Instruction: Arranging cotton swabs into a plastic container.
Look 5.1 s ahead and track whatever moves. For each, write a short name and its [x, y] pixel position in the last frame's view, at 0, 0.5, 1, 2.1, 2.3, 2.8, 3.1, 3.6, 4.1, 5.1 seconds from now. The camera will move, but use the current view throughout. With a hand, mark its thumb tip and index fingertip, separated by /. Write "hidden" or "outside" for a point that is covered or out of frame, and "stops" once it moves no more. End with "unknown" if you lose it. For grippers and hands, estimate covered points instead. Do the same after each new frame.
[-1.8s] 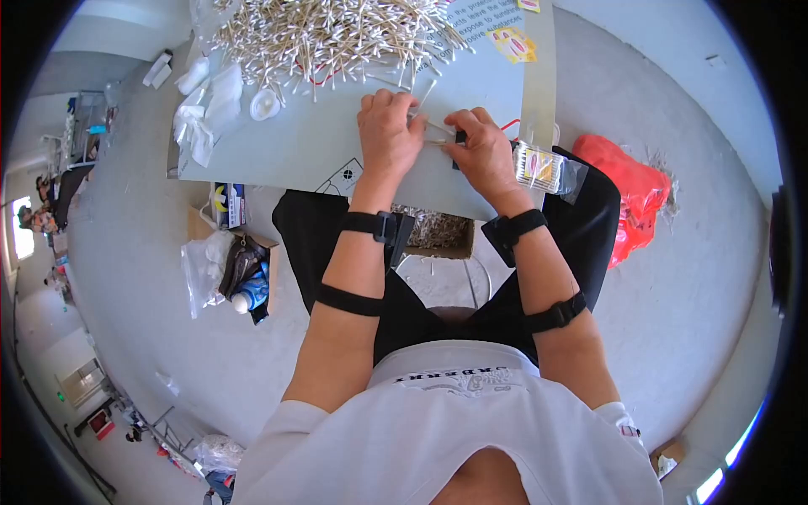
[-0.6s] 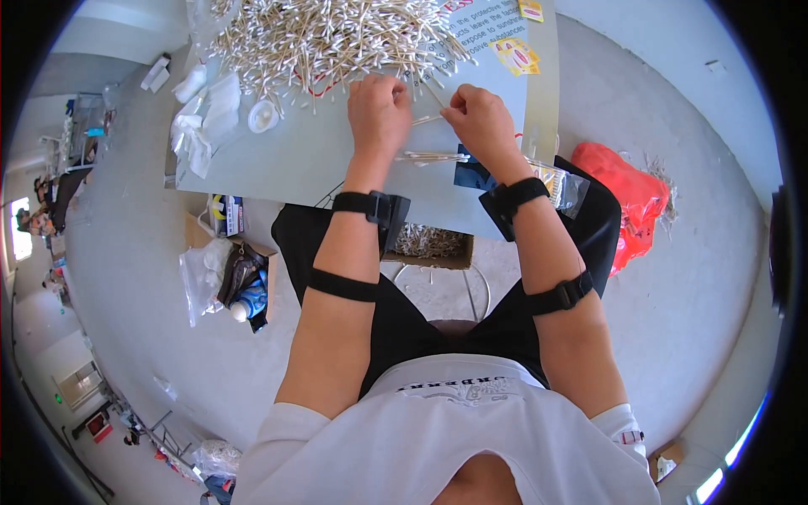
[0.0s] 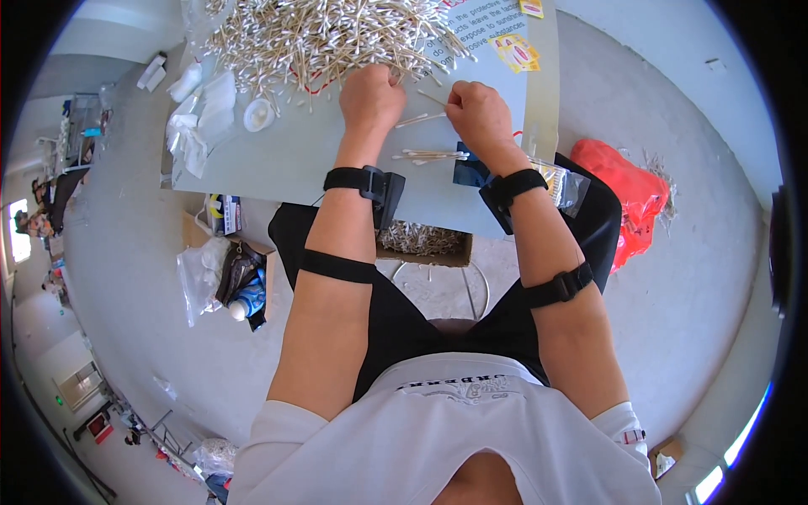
left hand: [393, 86]/[392, 88] [396, 104]/[394, 97] [415, 131]/[417, 129] [419, 87]/[415, 45] [422, 87]/[418, 44] [424, 86]/[418, 43] [420, 86]/[416, 44] [428, 87]/[427, 82] [437, 91]/[436, 88] [434, 198]/[435, 193]
right hand: [456, 104]/[454, 106] [448, 112]/[447, 111] [449, 92]/[453, 84] [461, 98]/[466, 98] [443, 61]/[442, 57] [445, 55]/[440, 48] [454, 88]/[457, 88] [466, 96]/[471, 98] [465, 109]/[472, 104] [469, 84]/[474, 86]

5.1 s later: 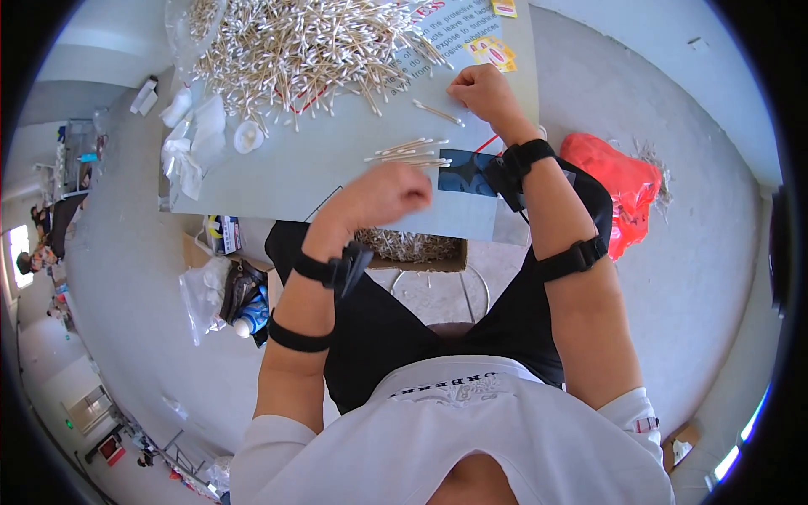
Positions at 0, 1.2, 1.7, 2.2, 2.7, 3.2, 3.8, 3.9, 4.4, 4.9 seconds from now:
bunch of wooden cotton swabs: [412, 153] [422, 154] [443, 157] [442, 162] [447, 165] [455, 164] stops
left hand: [420, 206]/[422, 201] [436, 171]/[405, 115] [454, 176]/[428, 125] [415, 139]/[404, 114] [459, 181]/[428, 122] [467, 196]/[445, 138] [466, 194]/[442, 136] unknown
right hand: [447, 91]/[453, 93] [440, 115]/[441, 110] [449, 133]/[443, 128] [465, 137]/[460, 120] [456, 135]/[456, 120] [472, 174]/[474, 168] [473, 174]/[474, 177] [473, 171]/[474, 174] [472, 167]/[475, 172] [472, 184]/[478, 182]

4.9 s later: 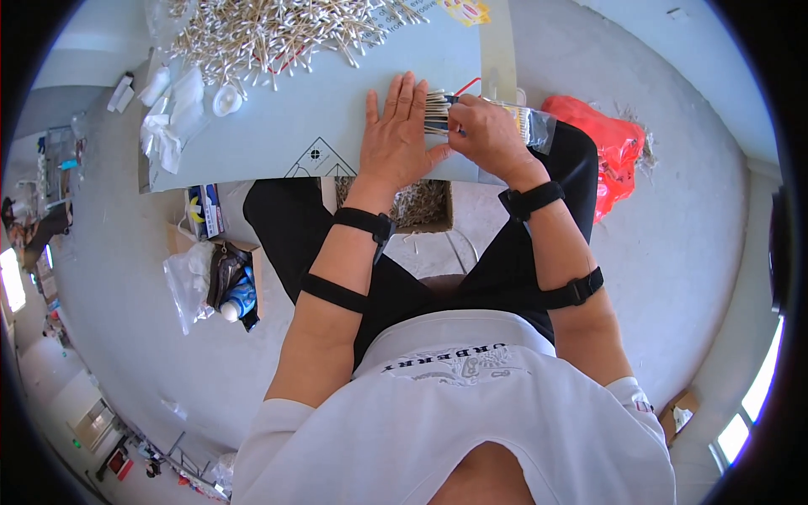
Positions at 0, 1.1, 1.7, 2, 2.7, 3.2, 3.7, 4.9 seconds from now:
clear plastic swab packet with yellow label: [523, 126] [523, 126] [523, 126] [523, 126] [523, 126] [523, 126] [523, 126] [504, 123]
bunch of wooden cotton swabs: [436, 112] [431, 114] [431, 115] [423, 115] [426, 117] [443, 114] [444, 118] [472, 120]
left hand: [448, 146]/[421, 81] [374, 81]/[375, 60] [432, 124]/[400, 81] [364, 94]/[354, 72] [379, 85]/[377, 64] [457, 144]/[432, 89] [455, 149]/[434, 95] [480, 144]/[472, 95]
right hand: [454, 130]/[460, 129] [460, 92]/[459, 73] [462, 102]/[455, 81] [433, 114]/[432, 87] [444, 99]/[449, 70] [459, 129]/[452, 90] [454, 130]/[449, 95] [494, 121]/[503, 90]

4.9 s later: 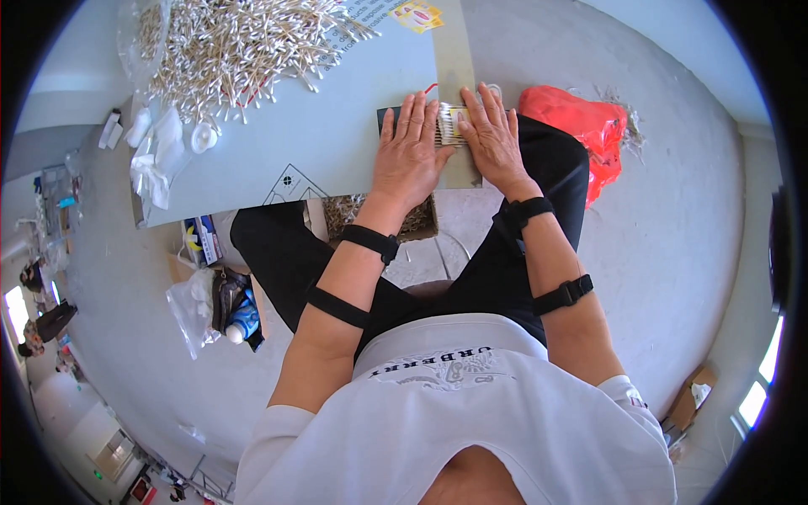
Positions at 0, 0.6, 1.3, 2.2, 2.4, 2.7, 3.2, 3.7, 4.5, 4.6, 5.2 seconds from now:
clear plastic swab packet with yellow label: [462, 126] [474, 122] [476, 119] [477, 120] [478, 120] stops
left hand: [449, 149]/[434, 102] [426, 122]/[398, 82] [430, 129]/[422, 107] [424, 148]/[421, 147] [419, 153]/[416, 150] [420, 151]/[421, 148] [426, 152]/[424, 128] [427, 147]/[425, 145] [409, 106]/[412, 96] [416, 103]/[416, 84] [411, 95]/[409, 76]
right hand: [460, 124]/[466, 91] [495, 102]/[509, 86] [483, 101]/[474, 106] stops

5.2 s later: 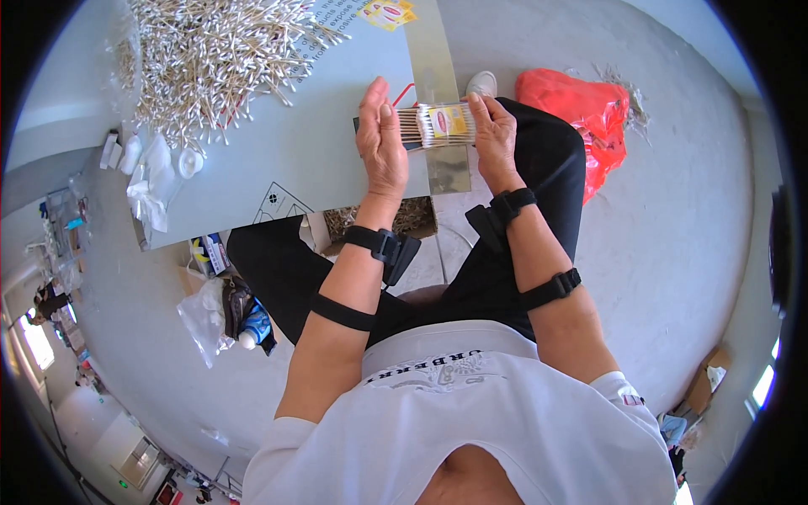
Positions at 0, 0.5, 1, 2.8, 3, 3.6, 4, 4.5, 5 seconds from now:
clear plastic swab packet with yellow label: [449, 122] [450, 123] [445, 124] [460, 120] [457, 121] [453, 123] [454, 124] [426, 113] [426, 113]
left hand: [385, 100]/[383, 78] [386, 100]/[389, 80] [408, 101]/[403, 78] [419, 103]/[399, 77] [416, 115]/[396, 81] [399, 127]/[380, 98] [372, 110]/[341, 90] [298, 119]/[291, 123] [283, 101]/[275, 92]
right hand: [470, 94]/[460, 102] [465, 118]/[471, 83] [451, 143]/[443, 103] [477, 96]/[471, 118] [477, 97]/[467, 120] [474, 97]/[461, 116] [502, 95]/[498, 112] [375, 117]/[380, 115] [348, 137]/[342, 118]

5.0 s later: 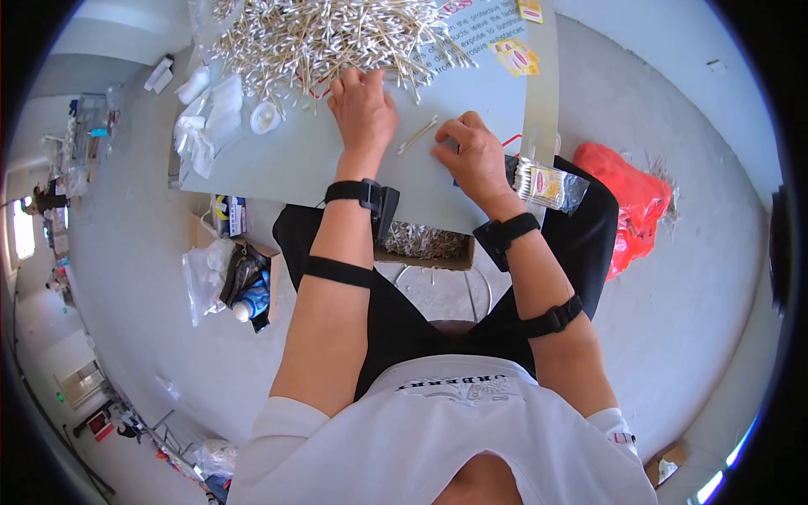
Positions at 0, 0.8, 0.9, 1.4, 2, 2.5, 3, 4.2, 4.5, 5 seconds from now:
small bunch of wooden cotton swabs: [417, 134] [422, 127] [422, 127] [438, 135] [445, 143] [438, 145] stops
a few wooden cotton swabs: hidden hidden hidden hidden hidden [427, 76] [447, 92] [459, 109] [451, 113] [429, 122]
left hand: [384, 94]/[382, 83] [402, 116]/[411, 100] [403, 114]/[410, 102] [424, 143]/[424, 136] [433, 154]/[435, 128] [416, 82]/[417, 47] [416, 87]/[415, 54] [409, 97]/[415, 97] [403, 102]/[398, 100] [410, 104]/[410, 101]
right hand: [439, 156]/[440, 136] [427, 87]/[437, 85] [424, 85]/[436, 82] [446, 93]/[448, 91] [437, 100]/[449, 90] [438, 79]/[442, 78] [474, 102]/[476, 104] [493, 112]/[489, 107] [476, 114]/[474, 107] [446, 123]/[445, 118]

